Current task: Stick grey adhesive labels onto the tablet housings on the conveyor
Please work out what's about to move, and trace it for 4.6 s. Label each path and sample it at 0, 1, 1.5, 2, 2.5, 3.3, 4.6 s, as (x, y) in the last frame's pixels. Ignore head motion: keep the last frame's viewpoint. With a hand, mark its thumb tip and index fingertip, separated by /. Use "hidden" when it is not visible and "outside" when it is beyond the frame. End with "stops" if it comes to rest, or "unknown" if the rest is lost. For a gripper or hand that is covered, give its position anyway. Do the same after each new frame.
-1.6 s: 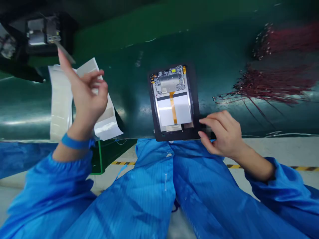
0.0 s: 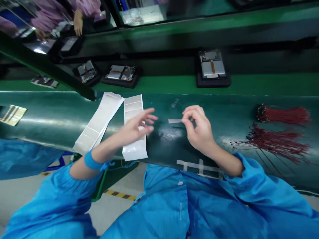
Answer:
open tablet housing on black foam pad: (121, 74) hidden hidden (204, 146) (199, 142) stops
grey adhesive label strip: (175, 121) (198, 112) (220, 132) (249, 154) (208, 166) (197, 166) (202, 166)
right hand: (186, 119)/(185, 123) (195, 112)/(195, 116) (215, 126)/(218, 126) (241, 147)/(244, 150) (211, 162)/(213, 165) (203, 166)/(205, 169) (243, 149)/(243, 147)

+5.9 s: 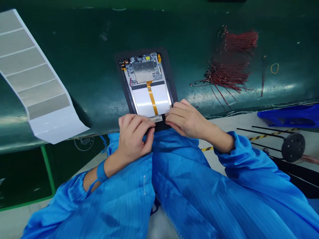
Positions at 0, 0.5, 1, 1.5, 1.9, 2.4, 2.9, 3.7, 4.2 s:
left hand: (152, 128)/(154, 127) (156, 129)/(163, 125) (158, 129)/(162, 127) (161, 127)/(164, 127) (160, 128)/(166, 126) (117, 83)/(122, 80) (122, 66)/(118, 69) (23, 29)/(16, 21) (63, 48)/(52, 44)
right hand: (166, 121)/(169, 123) (165, 122)/(169, 124) (165, 121)/(169, 124) (166, 121)/(168, 123) (171, 118)/(171, 119) (165, 95)/(164, 98) (178, 99)/(175, 102) (181, 99)/(178, 95) (184, 98)/(181, 96)

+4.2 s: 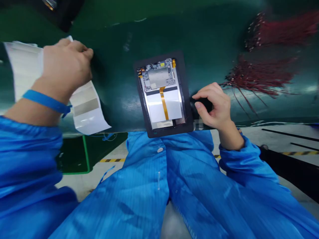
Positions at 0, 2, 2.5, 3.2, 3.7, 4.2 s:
open tablet housing on black foam pad: (56, 8) outside (156, 95) (152, 94) stops
white backing sheet of grey labels: (82, 90) (82, 90) (82, 90) (82, 90) (89, 100) (18, 88)
right hand: (198, 106)/(195, 103) outside (193, 69)/(183, 63) (196, 84)/(193, 84) (100, 116)/(99, 95) (88, 127)/(83, 110)

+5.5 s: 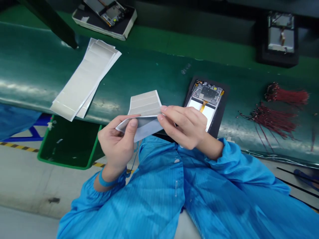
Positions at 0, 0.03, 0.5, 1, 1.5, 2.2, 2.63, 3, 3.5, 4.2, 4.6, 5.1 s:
white backing sheet of grey labels: (146, 116) (147, 116) (148, 125) (132, 112) (132, 100) (133, 89) stops
grey adhesive label strip: hidden hidden hidden (160, 134) (207, 112) (214, 119) (200, 130) (197, 129) (195, 129) (194, 129) (199, 129) (199, 129)
left hand: (136, 119)/(138, 119) (136, 119)/(138, 120) (138, 121)/(137, 128) (113, 110)/(116, 99) unknown
right hand: (161, 122)/(152, 119) (161, 122)/(152, 119) (166, 116)/(159, 116) (178, 119)/(172, 123) (215, 112)/(217, 115) (221, 125)/(221, 119) (205, 132)/(206, 125) (204, 131)/(203, 125) (203, 131)/(200, 122) (203, 128)/(198, 125) (206, 143)/(203, 131) (242, 113)/(237, 113)

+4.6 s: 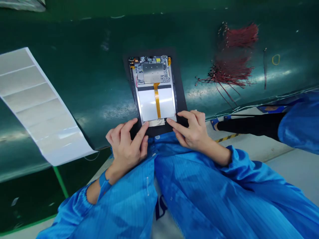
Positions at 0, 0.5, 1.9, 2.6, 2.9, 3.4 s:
left hand: (148, 136)/(151, 122) (160, 133)/(169, 122) (159, 133)/(167, 126) (151, 113)/(155, 109) (125, 59)/(124, 57) (128, 58)/(125, 58)
right hand: (174, 130)/(165, 121) (200, 80)/(196, 81) (173, 123)/(174, 126) (184, 110)/(179, 108) (186, 105)/(183, 100) (185, 107)/(182, 103)

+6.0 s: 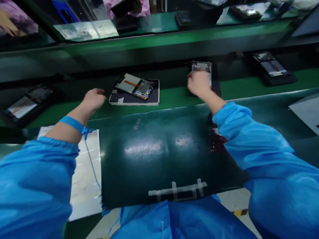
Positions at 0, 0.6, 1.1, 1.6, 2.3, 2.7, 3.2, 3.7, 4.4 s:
open tablet housing on white-edged box: (136, 89) (142, 110) (162, 153) stops
left hand: (109, 97)/(107, 93) (127, 131)/(129, 131) (139, 178)/(141, 171) (142, 182)/(142, 181) (173, 180)/(172, 181) (158, 187)/(159, 179) (156, 195)/(165, 189) (157, 194)/(165, 190) (161, 191)/(168, 191)
right hand: (180, 86)/(178, 85) (169, 102)/(162, 92) (190, 152)/(190, 157) (204, 151)/(202, 150) (175, 178)/(177, 180) (173, 187)/(174, 188) stops

